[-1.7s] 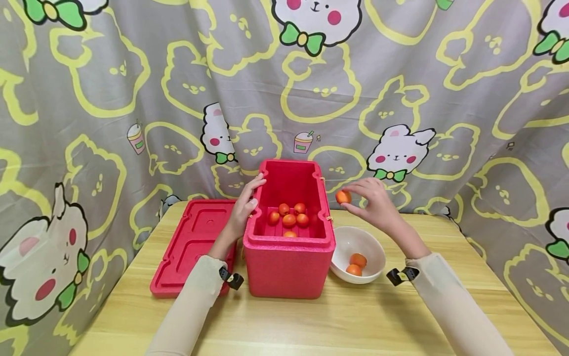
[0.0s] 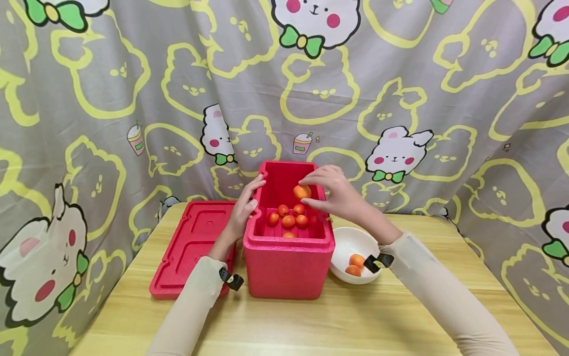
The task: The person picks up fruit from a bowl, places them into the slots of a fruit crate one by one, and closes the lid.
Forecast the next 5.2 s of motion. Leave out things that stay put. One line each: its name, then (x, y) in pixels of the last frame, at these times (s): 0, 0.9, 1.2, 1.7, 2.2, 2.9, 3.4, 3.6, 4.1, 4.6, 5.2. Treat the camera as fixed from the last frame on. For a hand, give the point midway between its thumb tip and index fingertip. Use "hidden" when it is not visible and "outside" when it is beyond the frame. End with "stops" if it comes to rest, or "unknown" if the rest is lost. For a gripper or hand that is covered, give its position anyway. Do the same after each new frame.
small orange tangerine: (353, 271) (353, 271) (353, 271) (353, 271) (353, 271) (353, 271) (340, 259) (338, 255) (338, 252) (338, 248) (343, 228)
right hand: (302, 195) (303, 198) (311, 198) (334, 202) (345, 232) (351, 264) (342, 257) (340, 255) (335, 254) (336, 251) (342, 233)

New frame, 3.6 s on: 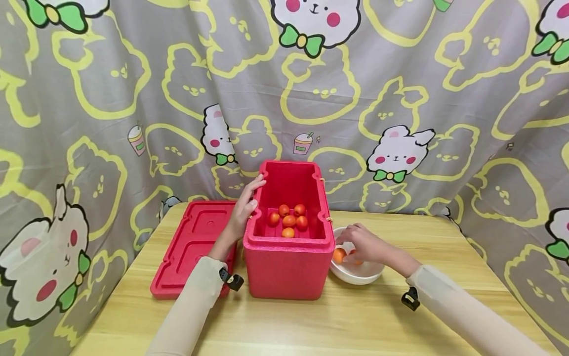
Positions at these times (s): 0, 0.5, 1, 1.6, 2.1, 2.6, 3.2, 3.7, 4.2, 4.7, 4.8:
small orange tangerine: (339, 255) (338, 252) (338, 249) (343, 228) (346, 207) (342, 188) (332, 176) (315, 183) (306, 190) hidden hidden
right hand: (340, 255) (336, 254) (337, 251) (343, 233) (347, 210) (344, 192) (334, 179) (316, 187) (307, 194) stops

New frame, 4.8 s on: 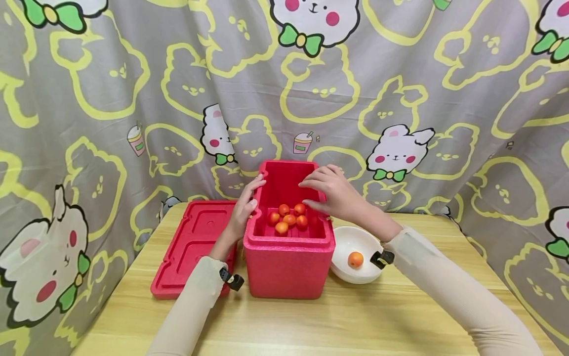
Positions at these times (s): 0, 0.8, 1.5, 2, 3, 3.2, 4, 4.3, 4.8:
small orange tangerine: (356, 260) (356, 260) (356, 260) (356, 260) (346, 229) (345, 217) (328, 188) (318, 191) (308, 192)
right hand: (303, 197) (337, 200) (351, 236) (355, 259) (346, 234) (345, 220) (329, 192) (319, 193) (309, 195)

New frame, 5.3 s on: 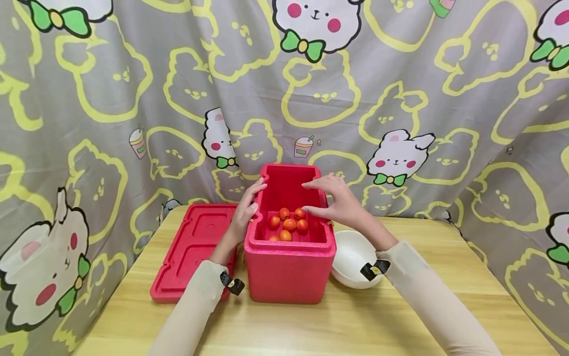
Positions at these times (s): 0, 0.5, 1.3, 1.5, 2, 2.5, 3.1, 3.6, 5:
red foam crate lid: (196, 250) (196, 250) (196, 250) (196, 250) (196, 250) (196, 250) (200, 251) (200, 250) (255, 145)
left hand: (262, 196) (263, 196) (262, 191) (243, 185) (192, 203) (182, 232) (179, 241) (179, 246) (220, 150)
right hand: (305, 199) (307, 200) (297, 197) (286, 189) (211, 203) (202, 232) (225, 248) (225, 254) (285, 175)

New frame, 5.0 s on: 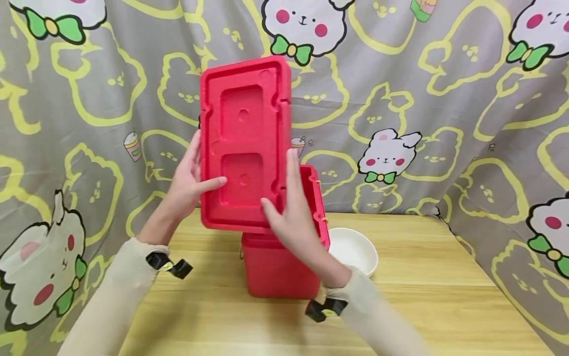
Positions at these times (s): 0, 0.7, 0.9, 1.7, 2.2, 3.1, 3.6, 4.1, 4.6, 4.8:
red foam crate lid: (244, 144) (299, 149) (300, 148) (295, 133) (300, 119) (303, 160) (293, 179) (290, 191) (288, 195) (288, 195)
left hand: (213, 150) (261, 145) (262, 145) (255, 134) (254, 129) (255, 146) (250, 162) (249, 179) (248, 186) (248, 186)
right hand: (275, 173) (331, 161) (334, 161) (332, 153) (338, 141) (338, 148) (333, 170) (327, 182) unknown

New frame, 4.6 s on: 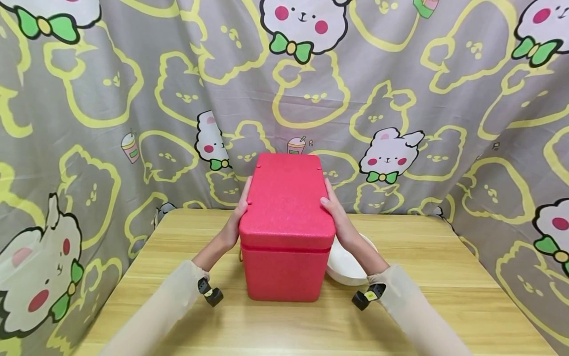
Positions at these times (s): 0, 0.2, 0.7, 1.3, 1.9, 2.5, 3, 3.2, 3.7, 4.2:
left hand: (247, 187) (247, 188) (249, 189) (249, 190) (248, 191) (247, 193) (253, 182) (261, 176) stops

